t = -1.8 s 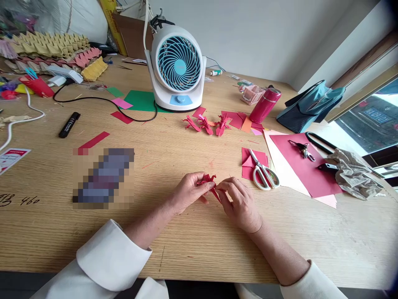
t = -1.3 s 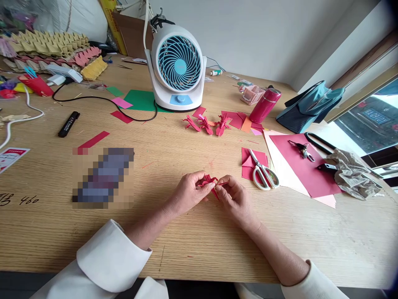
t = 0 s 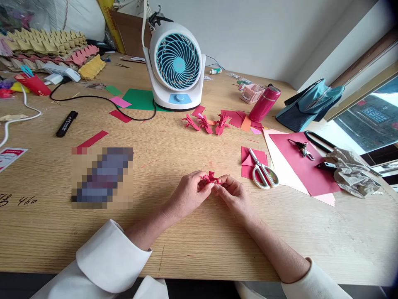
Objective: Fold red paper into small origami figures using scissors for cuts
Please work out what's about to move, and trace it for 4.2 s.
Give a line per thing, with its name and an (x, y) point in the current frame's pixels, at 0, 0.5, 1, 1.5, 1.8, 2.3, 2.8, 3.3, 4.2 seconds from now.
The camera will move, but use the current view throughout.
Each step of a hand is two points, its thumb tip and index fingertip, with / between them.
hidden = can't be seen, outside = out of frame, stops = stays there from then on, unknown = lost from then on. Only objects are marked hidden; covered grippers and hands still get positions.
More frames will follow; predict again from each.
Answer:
small red origami figure: (210, 179) (211, 178) (213, 181) (218, 181) stops
left hand: (210, 183)/(209, 188) (213, 184)/(212, 187) (213, 185)/(212, 187) (213, 183)/(213, 181) (210, 187)/(216, 190) (213, 187)/(216, 190) (213, 186)/(215, 190) (213, 185)/(219, 179) (222, 189)/(220, 193)
right hand: (214, 186)/(216, 187) (220, 180)/(217, 189) (216, 185)/(214, 182) (219, 180)/(218, 185) (220, 180)/(218, 183) (219, 182)/(218, 183) (221, 181)/(218, 182) stops

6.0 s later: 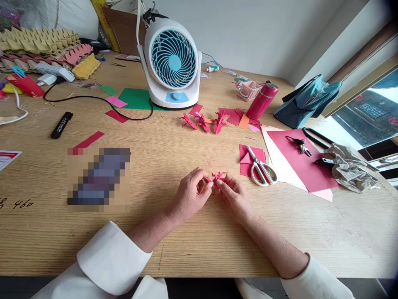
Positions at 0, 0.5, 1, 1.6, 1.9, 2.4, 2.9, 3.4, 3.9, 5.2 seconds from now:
left hand: (209, 182)/(210, 185) (210, 182)/(213, 188) (211, 182)/(208, 185) (214, 183)/(212, 178) (212, 185)/(215, 179) (212, 186)/(214, 180) (215, 184)/(214, 179) stops

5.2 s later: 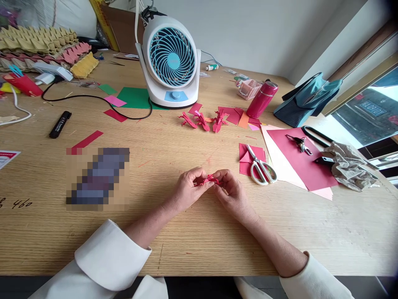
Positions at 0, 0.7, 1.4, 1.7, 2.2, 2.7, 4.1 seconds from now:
left hand: (214, 182)/(204, 186) (214, 180)/(211, 183) (209, 180)/(209, 185) (211, 181)/(210, 186) (212, 181)/(211, 185) (212, 182)/(209, 183) (210, 179)/(215, 174)
right hand: (214, 184)/(214, 179) (213, 182)/(215, 179) (212, 182)/(213, 180) (215, 180)/(214, 182) (214, 180)/(215, 184) (214, 181)/(214, 184) (216, 176)/(218, 181)

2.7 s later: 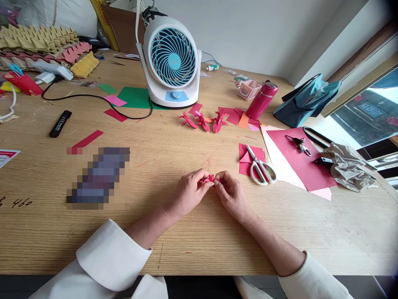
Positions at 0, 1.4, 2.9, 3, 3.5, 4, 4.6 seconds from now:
left hand: (212, 181)/(209, 183) (210, 179)/(216, 174) (213, 181)/(212, 183) stops
right hand: (214, 181)/(214, 184) (216, 176)/(218, 181) (210, 184)/(214, 184) (211, 183)/(215, 183) (213, 182)/(216, 182) (212, 184)/(218, 176) (210, 185)/(218, 174)

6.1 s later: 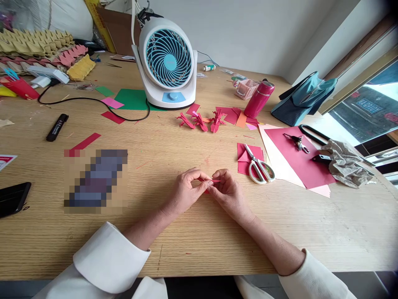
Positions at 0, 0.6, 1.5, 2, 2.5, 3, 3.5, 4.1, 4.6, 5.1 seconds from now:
right hand: (207, 186)/(215, 179) (214, 181)/(213, 176) (213, 180)/(215, 184) (213, 181)/(216, 184) (215, 181)/(213, 184) (214, 181)/(215, 188) (215, 184)/(217, 190) (214, 187)/(216, 191) stops

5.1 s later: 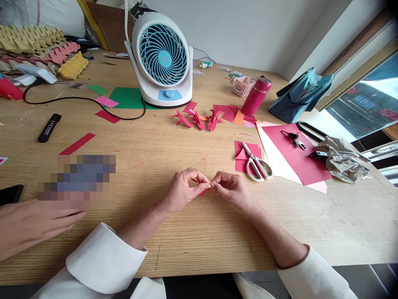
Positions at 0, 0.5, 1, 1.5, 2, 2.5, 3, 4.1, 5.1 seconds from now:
small red origami figure: (206, 190) (207, 188) (207, 188) (207, 189) (210, 185) (210, 185) (209, 181) stops

